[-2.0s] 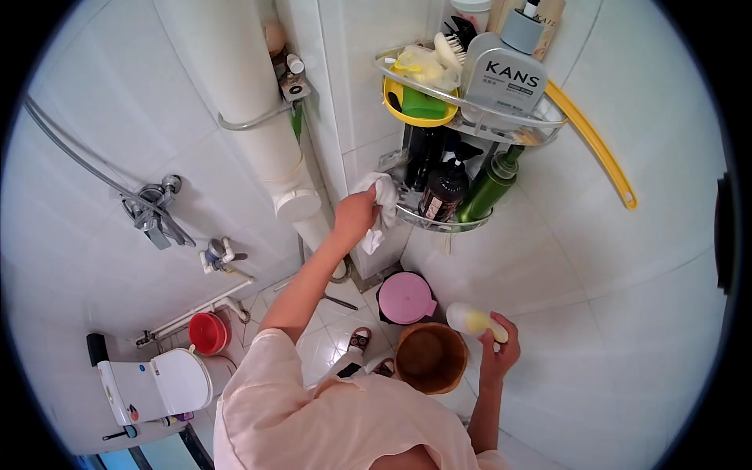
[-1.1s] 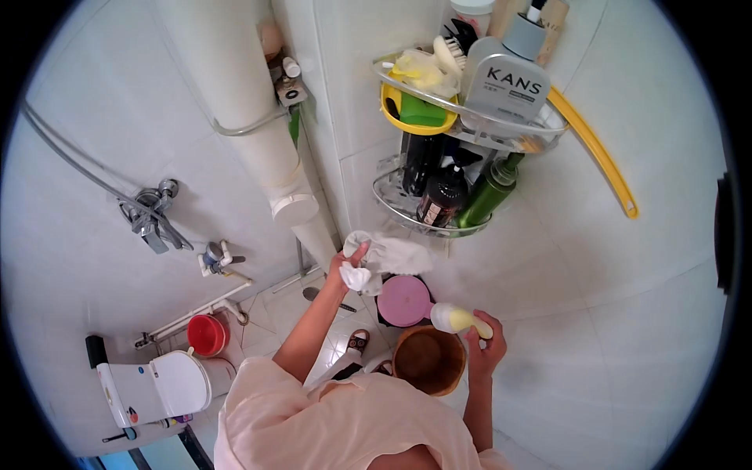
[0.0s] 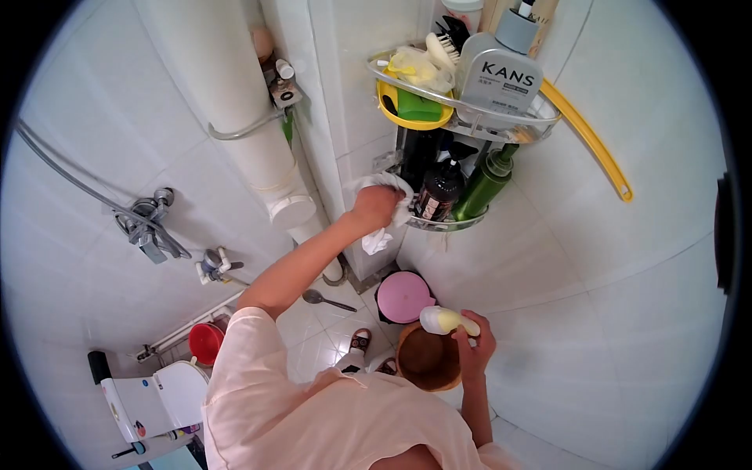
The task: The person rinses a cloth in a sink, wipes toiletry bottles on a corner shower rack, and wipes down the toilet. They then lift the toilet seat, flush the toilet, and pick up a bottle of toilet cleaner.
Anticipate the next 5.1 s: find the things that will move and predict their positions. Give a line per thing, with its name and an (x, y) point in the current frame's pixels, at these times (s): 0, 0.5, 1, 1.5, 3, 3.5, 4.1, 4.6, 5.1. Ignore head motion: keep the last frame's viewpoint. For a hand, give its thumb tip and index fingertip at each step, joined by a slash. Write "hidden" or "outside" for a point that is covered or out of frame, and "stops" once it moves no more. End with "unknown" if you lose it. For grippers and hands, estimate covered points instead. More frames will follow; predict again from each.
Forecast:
white cleaning cloth: (394, 194) (398, 201) (396, 200) (400, 203) (327, 264) (342, 296) (429, 341) (318, 394) (198, 404)
small crumpled white wipe: (376, 242) (383, 244) (385, 242) (385, 229) (315, 306) (322, 326) (333, 380) (301, 373) (187, 426)
small pale yellow bottle with clear cap: (448, 321) (415, 308) (420, 317) (423, 324) (390, 184) stops
left hand: (388, 223)/(402, 197) (396, 211)/(403, 203) (387, 216)/(402, 201) (392, 209)/(407, 198) (314, 286)/(317, 273) (340, 304)/(342, 290) (327, 357)/(340, 350) (292, 377)/(300, 367) (182, 424)/(179, 419)
right hand: (462, 328)/(466, 315) (428, 310)/(430, 297) (435, 322)/(438, 308) (437, 327)/(440, 315) (387, 183)/(396, 156) (361, 291)/(355, 280) (440, 315)/(434, 306) (314, 382)/(311, 370) (197, 397)/(194, 392)

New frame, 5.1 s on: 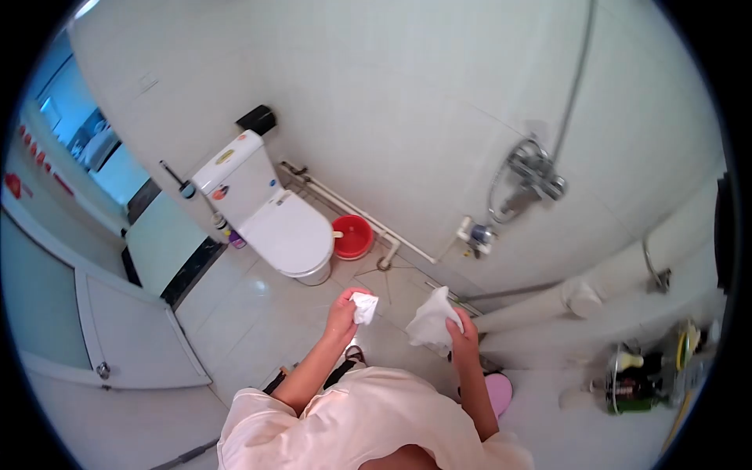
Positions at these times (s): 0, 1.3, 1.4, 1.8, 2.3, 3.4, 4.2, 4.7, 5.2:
white cleaning cloth: (432, 322) (255, 224) (247, 226) (228, 213) (196, 170) (207, 176) stops
small crumpled white wipe: (364, 308) (268, 250) (258, 248) (227, 238) (165, 244) (197, 176) (191, 179) stops
left hand: (362, 299)/(366, 293) (249, 230)/(247, 227) (240, 227)/(238, 225) (214, 221)/(212, 218) (157, 240)/(158, 240) (199, 172)/(198, 172) (223, 280)/(223, 278) (235, 292)/(234, 289) (239, 295)/(238, 293)
right hand: (448, 321)/(445, 312) (259, 206)/(249, 194) (257, 216)/(254, 205) (228, 204)/(228, 201) (194, 166)/(200, 158) (199, 171)/(195, 165) (312, 261)/(320, 265) (320, 251)/(322, 261) (321, 248)/(322, 259)

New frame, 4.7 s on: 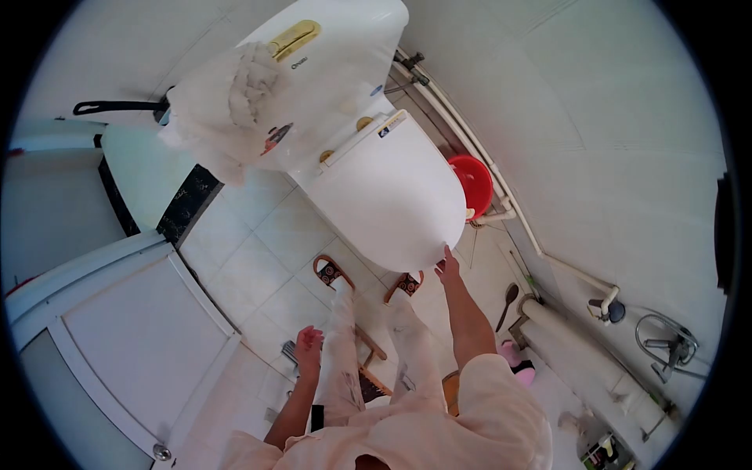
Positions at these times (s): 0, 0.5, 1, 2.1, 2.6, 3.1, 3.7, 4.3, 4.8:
white toilet lid and seat: (394, 197) (393, 200) (397, 210) (319, 108) (324, 109) (338, 107) stops
left hand: (318, 336)/(313, 327) (325, 341)/(321, 332) (322, 341)/(321, 335) (284, 325)/(285, 321) (284, 331)/(291, 335) (321, 349)/(327, 352) (337, 271)/(335, 271) (334, 340)/(331, 340) (328, 327)/(325, 326)
right hand: (445, 243)/(440, 251) (452, 244)/(443, 254) (467, 255)/(463, 268) (329, 32)/(330, 55) (329, 42)/(322, 60) (425, 188)/(414, 191) (451, 238)/(448, 241) (381, 138)/(381, 137) (391, 171)/(393, 174)

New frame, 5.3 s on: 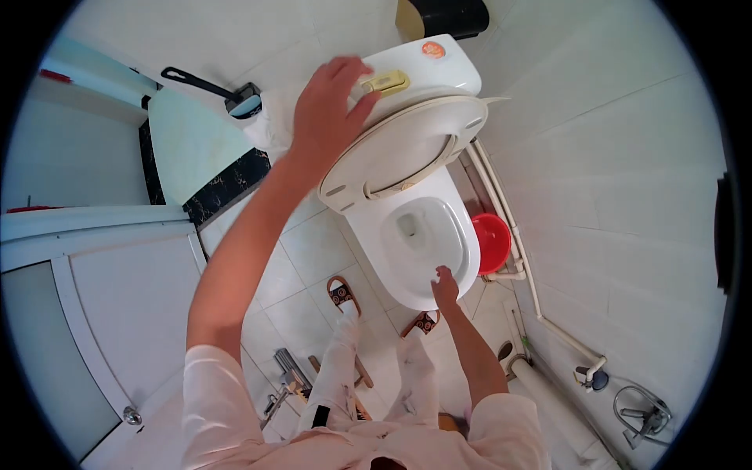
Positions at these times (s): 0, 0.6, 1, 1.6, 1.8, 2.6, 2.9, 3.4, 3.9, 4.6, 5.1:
wooden folding stool with woven seat: (353, 388) (353, 388) (353, 388) (353, 388) (353, 388) (353, 388) (345, 386) (353, 366) (349, 346) stops
left hand: (374, 96)/(368, 72) (384, 89)/(369, 62) (388, 93)/(370, 60) (363, 334)/(361, 325) (351, 339)/(350, 334) (355, 382)/(361, 375) (345, 384)/(343, 383) (338, 356)/(338, 354) (334, 265)/(330, 256) (310, 167)/(298, 160) (313, 171)/(309, 168)
right hand: (433, 279)/(439, 266) (430, 310)/(437, 300) (427, 311)/(432, 302) (411, 334)/(411, 335) (402, 336)/(402, 335) (400, 336)/(399, 334) (401, 328)/(402, 324) (399, 343)/(398, 340) (359, 309)/(360, 305) (355, 299)/(357, 296) (369, 304)/(371, 300)

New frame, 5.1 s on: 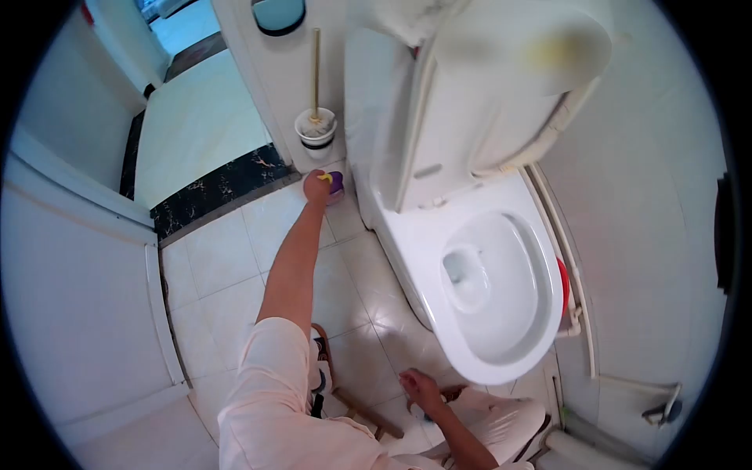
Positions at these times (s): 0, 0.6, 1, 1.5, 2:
purple toilet cleaner bottle with yellow cap: (333, 182) (364, 355) (419, 449) (471, 414) (460, 387)
left hand: (327, 176)/(323, 171) (358, 363)/(370, 344) outside (476, 407)/(486, 394) (453, 357)/(456, 347)
right hand: (402, 380)/(403, 374) (381, 387)/(413, 362) (400, 459)/(425, 435) (457, 434)/(481, 416) (448, 417)/(472, 398)

